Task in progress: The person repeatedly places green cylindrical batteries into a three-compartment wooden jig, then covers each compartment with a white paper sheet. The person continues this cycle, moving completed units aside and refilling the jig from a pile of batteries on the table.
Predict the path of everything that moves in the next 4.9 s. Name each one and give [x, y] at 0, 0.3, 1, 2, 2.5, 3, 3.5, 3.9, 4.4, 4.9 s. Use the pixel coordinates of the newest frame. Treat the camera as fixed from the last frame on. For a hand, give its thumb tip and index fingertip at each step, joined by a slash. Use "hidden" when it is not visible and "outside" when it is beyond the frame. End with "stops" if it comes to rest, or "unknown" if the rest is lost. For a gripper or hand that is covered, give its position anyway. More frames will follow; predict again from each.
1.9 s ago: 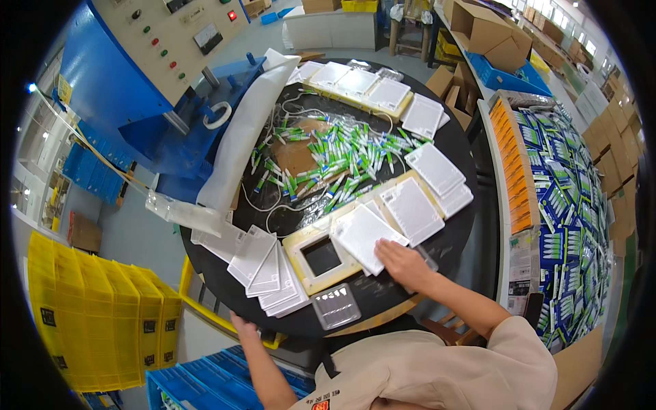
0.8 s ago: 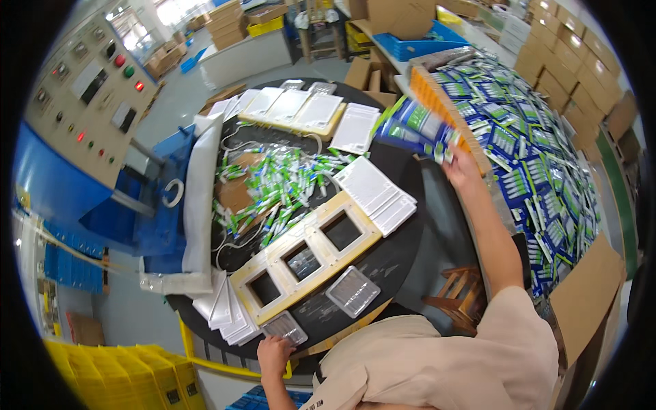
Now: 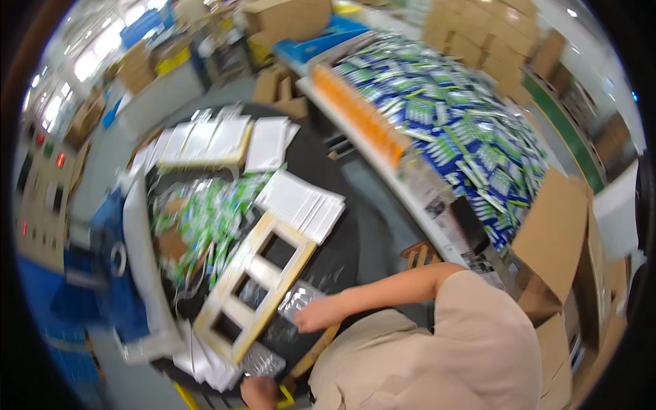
clear plastic blister tray: [262, 362] [219, 342] [225, 330] stops
clear plastic blister tray: [301, 303] [305, 302] [296, 311] [250, 293] stops
clear plastic blister tray: hidden hidden hidden [301, 306] [301, 308] [299, 309] [254, 272] [241, 271] [298, 252] [282, 251]
left hand: [267, 383]/[264, 379] [241, 359]/[237, 359] [248, 340]/[241, 335] [323, 332]/[313, 332] [314, 326]/[297, 336] [320, 325]/[306, 337] [286, 325]/[277, 334] [280, 315]/[262, 304] [292, 268]/[282, 253] [263, 255]/[264, 240]
right hand: [316, 328]/[307, 331] [328, 323]/[314, 325] [313, 321]/[305, 321] [332, 321]/[315, 316] [319, 316]/[317, 317] [313, 309]/[311, 305] [269, 263]/[258, 254] [249, 269]/[243, 257] [300, 256]/[305, 248] [293, 270]/[282, 250]

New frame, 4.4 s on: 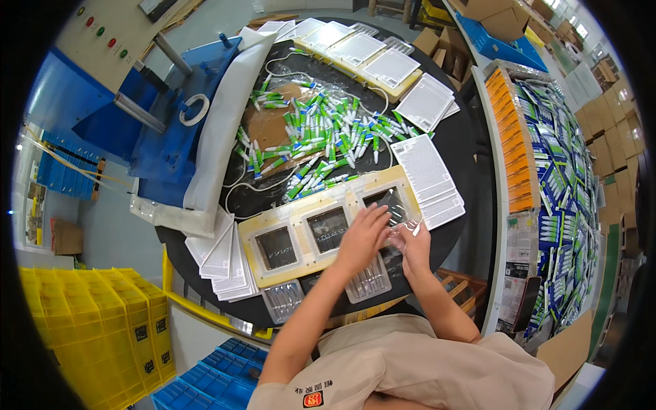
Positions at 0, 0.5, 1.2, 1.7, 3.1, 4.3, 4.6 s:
clear plastic blister tray: [401, 222] [386, 210] stops
green and white tube: hidden hidden [243, 162] [260, 247] [264, 252] [268, 245] [269, 249]
green and white tube: hidden hidden [256, 147] [273, 244] stops
green and white tube: hidden hidden hidden hidden [267, 247] [279, 240] [282, 245]
green and white tube: hidden hidden hidden hidden [246, 260] [262, 249] [263, 252]
left hand: [386, 233]/[387, 213] [363, 199]/[375, 187] [253, 173]/[247, 172] [271, 265]/[266, 251] [257, 266]/[249, 256] [305, 269]/[289, 248] [301, 268]/[291, 247]
right hand: [397, 225]/[403, 220] [382, 234]/[385, 208] [264, 153]/[269, 147] [292, 261]/[281, 253] [285, 269]/[280, 243] [295, 250]/[290, 233] [301, 254]/[294, 240]

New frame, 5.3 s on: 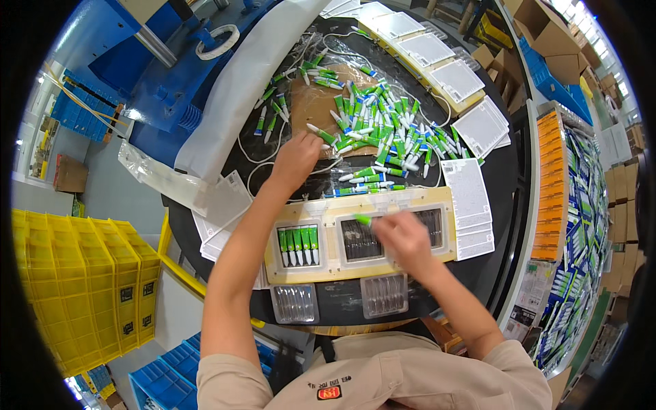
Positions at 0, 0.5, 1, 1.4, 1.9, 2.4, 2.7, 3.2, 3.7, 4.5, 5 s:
green and white tube: [369, 222] [346, 233] stops
green and white tube: [321, 134] [358, 236] stops
green and white tube: hidden hidden [389, 161] [366, 230] [366, 233] stops
green and white tube: hidden hidden hidden hidden hidden [370, 158] [355, 157] [372, 236] stops
green and white tube: hidden hidden hidden hidden hidden hidden hidden [368, 180] [383, 227] [379, 236] [379, 236]
green and white tube: hidden hidden hidden hidden hidden hidden hidden hidden [398, 167] [393, 163] [421, 225]
green and white tube: hidden hidden hidden hidden hidden hidden hidden hidden hidden [374, 153] [376, 213]
left hand: [314, 153]/[317, 147] [355, 259]/[364, 249] [363, 262]/[362, 242] [362, 266]/[356, 237] [360, 267]/[354, 240] [360, 268]/[353, 241] [363, 274]/[361, 245] [365, 274]/[363, 244] [372, 269]/[371, 239] [366, 164]/[365, 151] [378, 218]/[383, 203]
right hand: [379, 226]/[375, 218] [399, 191]/[401, 182] [389, 167]/[392, 161] [370, 240]/[372, 234] [368, 253]/[366, 239] [368, 182]/[369, 173] [362, 176]/[361, 170] [375, 201]/[371, 190] [392, 234]/[384, 222] [397, 174]/[402, 169] [413, 246]/[412, 231]

